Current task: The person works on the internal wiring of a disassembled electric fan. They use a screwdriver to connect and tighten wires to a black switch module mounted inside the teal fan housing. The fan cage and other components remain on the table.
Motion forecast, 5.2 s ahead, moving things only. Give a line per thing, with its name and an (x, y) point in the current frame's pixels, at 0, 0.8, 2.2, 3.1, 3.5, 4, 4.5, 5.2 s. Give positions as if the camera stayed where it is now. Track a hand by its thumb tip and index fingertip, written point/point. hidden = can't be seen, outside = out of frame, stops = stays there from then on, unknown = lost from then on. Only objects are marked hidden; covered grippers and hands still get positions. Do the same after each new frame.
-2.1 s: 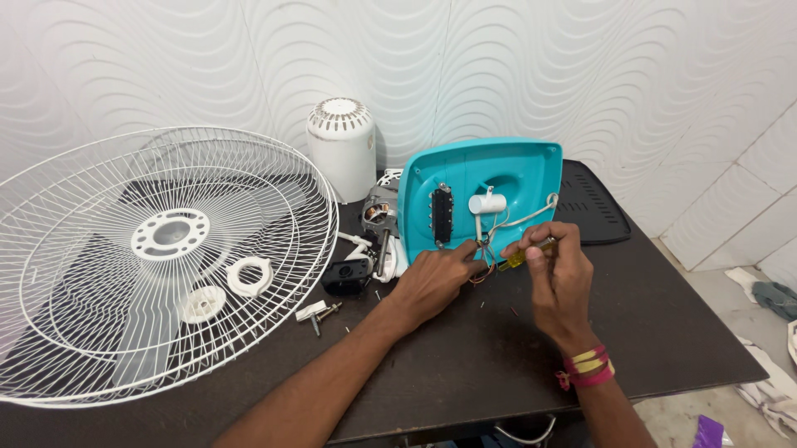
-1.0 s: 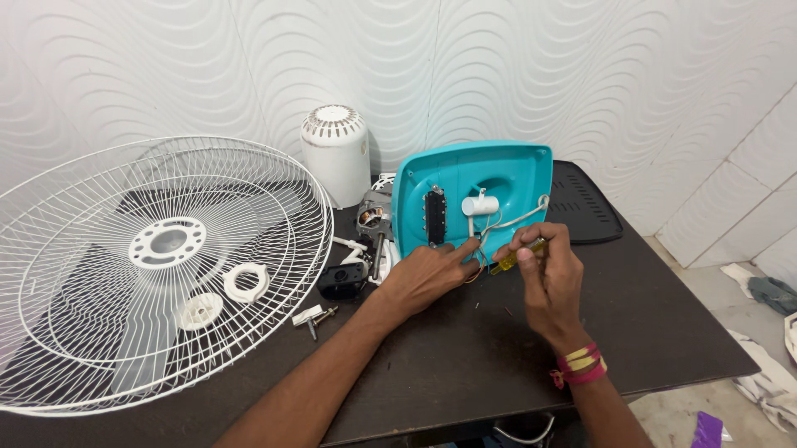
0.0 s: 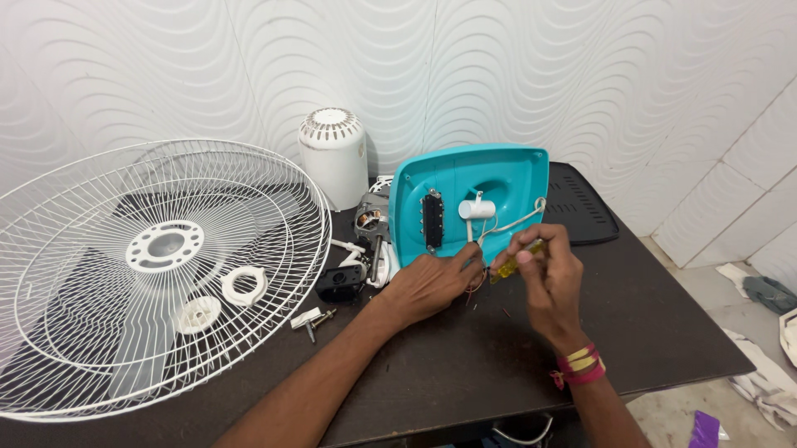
left hand: (468, 279)/(473, 261) (466, 281)/(478, 260) (466, 288)/(479, 285) stops
right hand: (519, 249)/(520, 242) (515, 248)/(514, 245) (519, 245)/(519, 239) (502, 280)/(511, 254) (509, 279)/(520, 253) (517, 268)/(533, 230) (510, 275)/(533, 217) (508, 275)/(532, 218)

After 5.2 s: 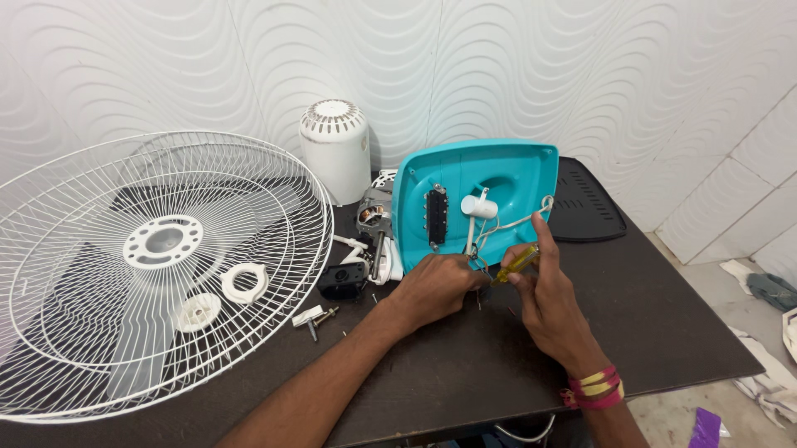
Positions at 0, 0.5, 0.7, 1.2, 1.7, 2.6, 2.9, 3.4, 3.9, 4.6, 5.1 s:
yellow-handled screwdriver: (509, 269) (504, 268) (499, 268) (496, 261) (490, 259) (503, 264) (502, 265) (501, 265) (501, 262) (503, 256) (506, 269)
left hand: (462, 285)/(487, 282) (463, 286)/(488, 281) (460, 285)/(489, 281) (471, 285)/(476, 285) (471, 287)/(464, 287) (463, 284)/(476, 287) (465, 284)/(475, 288) (464, 284)/(477, 288) (461, 284)/(480, 286) (458, 287)/(471, 288) (466, 287)/(466, 290)
right hand: (513, 274)/(538, 216) (506, 275)/(522, 218) (502, 274)/(505, 220) (488, 270)/(488, 231) (475, 270)/(485, 232) (503, 264)/(520, 213) (505, 265)/(522, 213) (502, 264)/(521, 212) (495, 266)/(504, 227) (481, 262)/(506, 234) (476, 268)/(503, 266)

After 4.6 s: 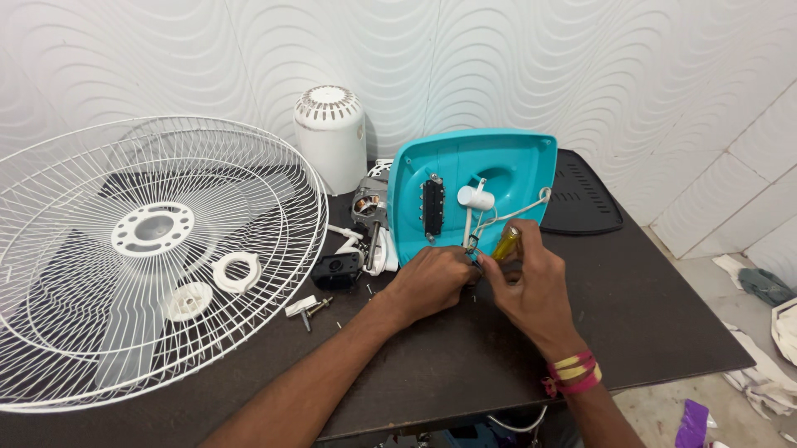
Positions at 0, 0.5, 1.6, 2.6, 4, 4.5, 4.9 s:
yellow-handled screwdriver: (502, 250) (504, 264) (522, 276) (511, 301) stops
left hand: (455, 280)/(468, 282) (462, 280)/(462, 283) (479, 278)/(473, 271) (480, 267)/(475, 261) (481, 263)/(479, 260) stops
right hand: (479, 255)/(505, 227) (473, 262)/(500, 260) (504, 255)/(534, 287) (492, 267)/(492, 266) (487, 266)/(491, 258) stops

